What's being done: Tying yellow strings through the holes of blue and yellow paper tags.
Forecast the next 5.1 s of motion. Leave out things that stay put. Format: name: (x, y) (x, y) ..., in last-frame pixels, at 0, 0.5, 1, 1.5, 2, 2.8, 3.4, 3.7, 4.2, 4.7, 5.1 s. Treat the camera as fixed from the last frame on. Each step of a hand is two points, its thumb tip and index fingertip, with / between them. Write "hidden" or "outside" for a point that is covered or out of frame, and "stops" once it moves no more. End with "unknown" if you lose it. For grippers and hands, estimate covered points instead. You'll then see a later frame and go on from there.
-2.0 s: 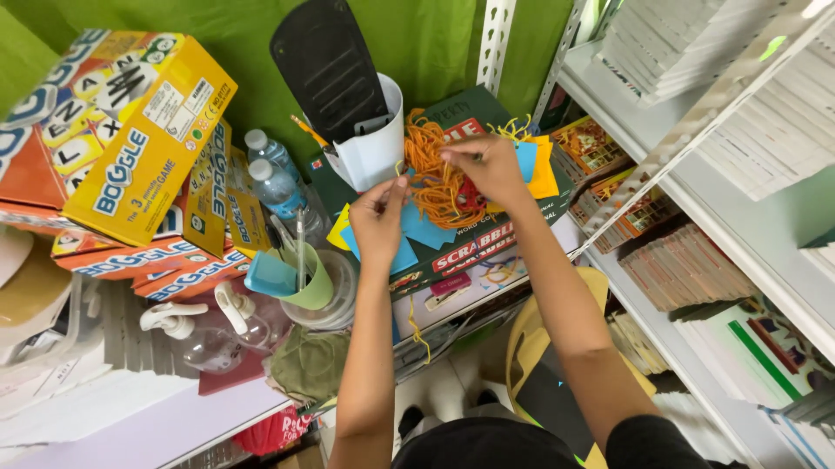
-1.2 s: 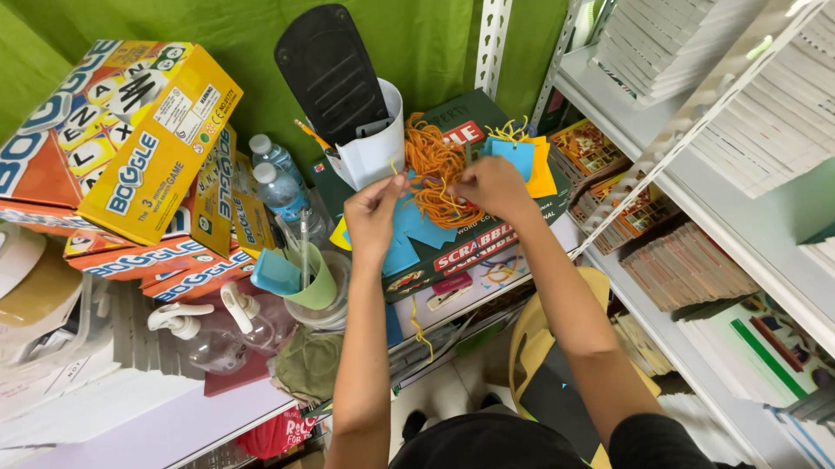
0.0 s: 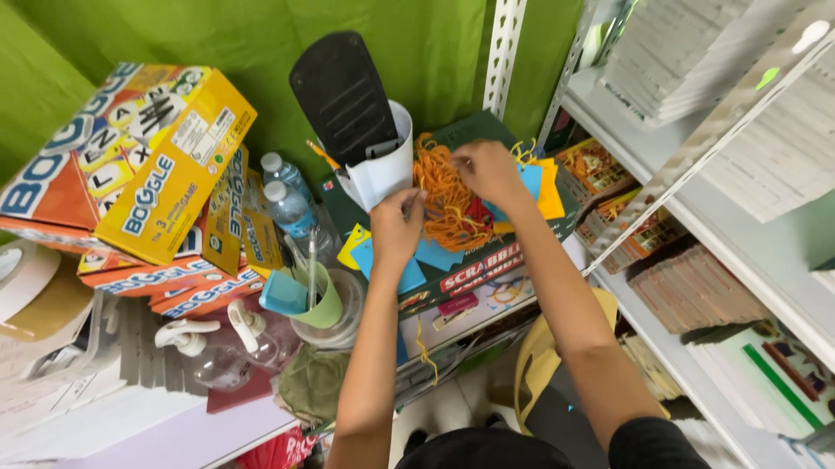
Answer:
yellow string: (421, 190) (424, 166) (419, 165) (438, 165) (421, 210) (469, 291) (505, 340) (539, 378) outside outside outside
bundle of orange yarn: (449, 195) (446, 207) (431, 197) stops
left hand: (423, 193)/(419, 192) (426, 173)/(423, 173) (421, 169)/(418, 171) (436, 182)/(443, 176) (432, 221)/(442, 218) (457, 309)/(464, 301) (487, 356)/(489, 349) (516, 393)/(520, 386) outside outside outside/(610, 462)
right hand: (459, 165)/(455, 159) (447, 172)/(441, 169) (443, 136)/(440, 134) (457, 148)/(450, 142) (443, 215)/(438, 199) (465, 311)/(465, 296) (521, 333)/(517, 318) (558, 373)/(563, 357) (646, 454)/(644, 437) outside outside

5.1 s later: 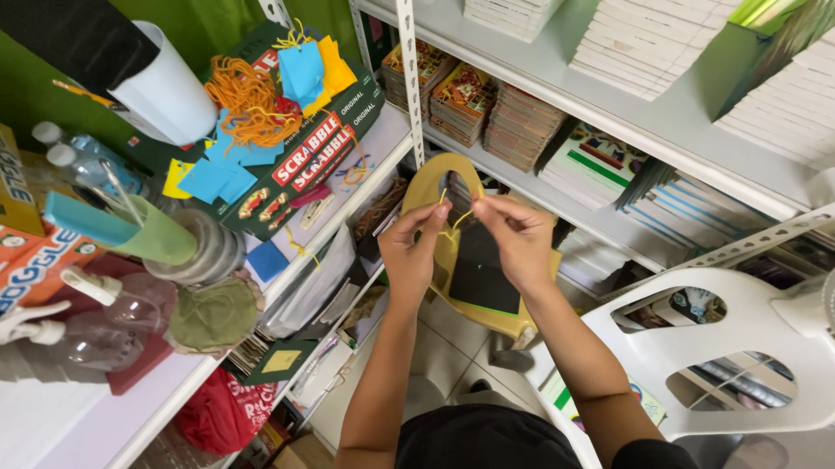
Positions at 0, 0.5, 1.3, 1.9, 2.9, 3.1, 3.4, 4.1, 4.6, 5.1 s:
yellow string: (453, 225) (404, 216) (361, 227) (329, 208) (255, 232) (256, 232) (247, 227) (295, 189) (384, 207) hidden
blue paper tag: (205, 180) (205, 180) (205, 180) (205, 180) (198, 174) (202, 175) (207, 181) (295, 175) (379, 185) (404, 189)
left hand: (443, 212)/(444, 204) (408, 204)/(408, 196) (359, 212)/(362, 204) (334, 189)/(345, 186) (185, 205)/(161, 180) (192, 204)/(182, 184) (193, 195)/(189, 187) (269, 175)/(261, 161) (360, 188)/(354, 174) (389, 191)/(382, 175)
right hand: (481, 210)/(479, 198) (412, 202)/(404, 180) (367, 215)/(350, 202) (334, 173)/(332, 169) (207, 210)/(196, 203) (220, 216)/(196, 209) (207, 195)/(195, 189) (293, 158)/(292, 149) (388, 170)/(387, 159) (405, 178)/(403, 159)

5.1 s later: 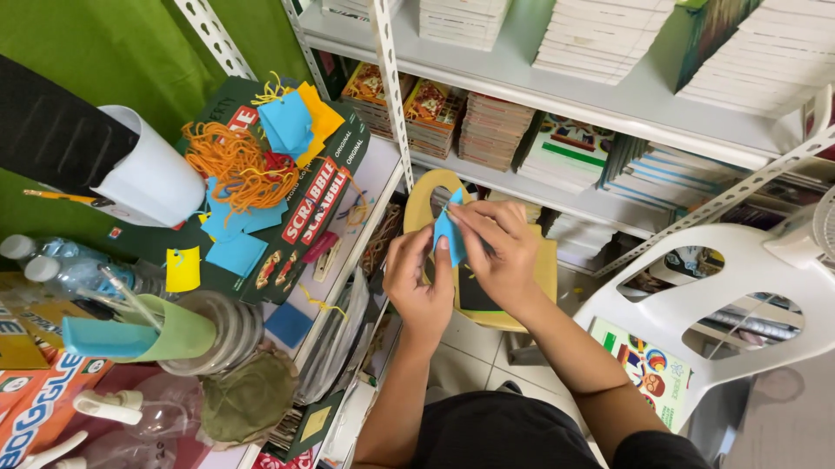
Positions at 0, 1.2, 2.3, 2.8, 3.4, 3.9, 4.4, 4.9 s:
yellow string: hidden hidden (467, 214) (497, 215) (543, 229) (571, 256) (596, 268) (611, 251)
blue paper tag: (449, 231) (459, 236) (472, 235) (507, 221) (557, 249) (574, 266) (591, 294) (599, 292)
left hand: (443, 239)/(434, 225) (443, 226)/(437, 206) (450, 208)/(447, 192) (465, 203)/(456, 182) (518, 216)/(509, 193) (549, 220)/(490, 188) (589, 228)/(513, 192) (600, 239)/(522, 194)
right hand: (459, 224)/(457, 208) (469, 225)/(465, 211) (480, 222)/(486, 191) (528, 227)/(531, 229) (581, 227)/(583, 215) (592, 256)/(577, 256) (598, 269)/(586, 263) (609, 266)/(601, 254)

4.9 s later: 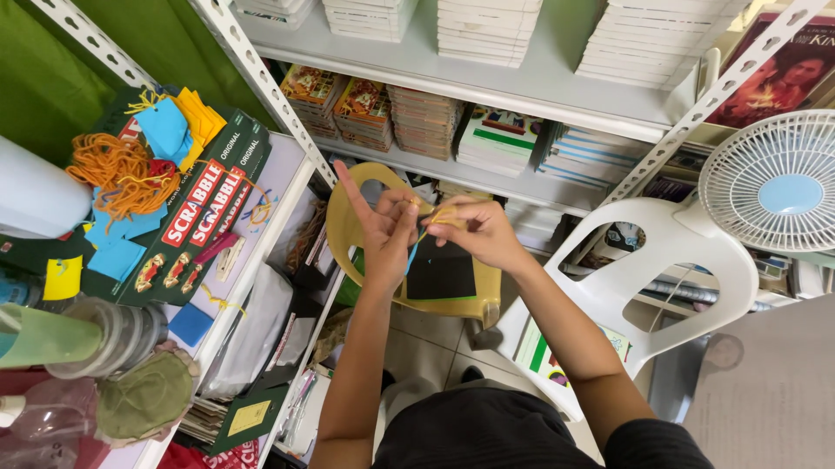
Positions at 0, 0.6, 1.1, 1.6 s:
yellow string: (432, 216) (438, 228) (448, 224) (451, 223)
blue paper tag: (412, 255) (418, 265) (422, 271) (431, 265)
left hand: (413, 205)/(338, 167) (420, 214)/(351, 173) (432, 240)/(427, 220) (439, 232)/(434, 219)
right hand: (435, 231)/(428, 220) (434, 237)/(427, 228) (442, 235)/(439, 229) (461, 233)/(456, 223)

